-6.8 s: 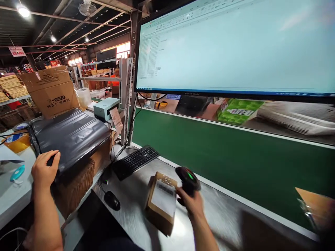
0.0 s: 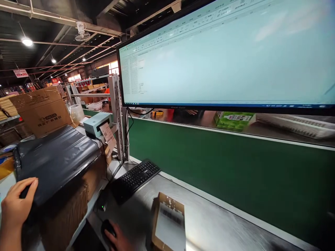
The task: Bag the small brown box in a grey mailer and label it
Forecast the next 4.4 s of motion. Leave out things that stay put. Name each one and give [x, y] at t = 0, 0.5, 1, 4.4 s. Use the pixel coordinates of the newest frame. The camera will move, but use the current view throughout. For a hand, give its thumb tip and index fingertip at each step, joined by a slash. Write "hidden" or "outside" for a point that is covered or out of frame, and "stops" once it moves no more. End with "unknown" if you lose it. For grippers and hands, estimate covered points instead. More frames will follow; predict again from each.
small brown cardboard box: [170, 224] [170, 224] [170, 224] outside
grey plastic mailer: [57, 160] [57, 160] [57, 160] outside
left hand: [35, 181]/[35, 180] [35, 182]/[35, 181] [36, 180]/[37, 180] outside

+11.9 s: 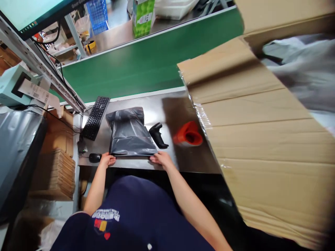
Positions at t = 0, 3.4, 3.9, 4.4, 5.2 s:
grey plastic mailer: [130, 132] [128, 140] [132, 141] [131, 134] [129, 136]
left hand: [116, 154]/[113, 154] [106, 172]/[105, 161] [110, 163]/[119, 155] [112, 157]/[114, 154] [108, 142]/[111, 146]
right hand: [151, 155]/[153, 155] [226, 221]/[226, 218] [157, 162]/[146, 157] unknown

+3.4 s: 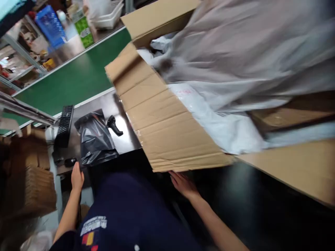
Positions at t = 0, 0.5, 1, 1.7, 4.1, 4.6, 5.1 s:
grey plastic mailer: [95, 138] [98, 137] [94, 132] [93, 134] [91, 134] [86, 137] [83, 135]
white shipping label: hidden hidden hidden outside outside [52, 114] [85, 144]
left hand: [82, 171]/[80, 163] [84, 162]/[91, 153] [83, 157]/[85, 154] [79, 145]/[82, 148] outside [50, 117]/[52, 118] [82, 146]/[83, 149]
right hand: [171, 175]/[170, 172] [119, 148]/[110, 147] unknown

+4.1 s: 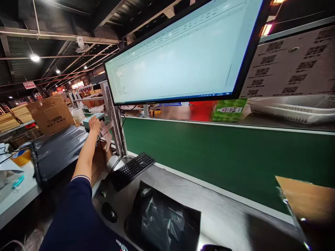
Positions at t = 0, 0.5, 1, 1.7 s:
grey plastic mailer: [165, 222] [159, 219] [156, 211] [156, 211]
white shipping label: [102, 127] [141, 154] [145, 220] [161, 221]
left hand: [97, 120]/[98, 121] [146, 163]/[146, 164] [145, 223]/[143, 228] [132, 227]/[133, 232]

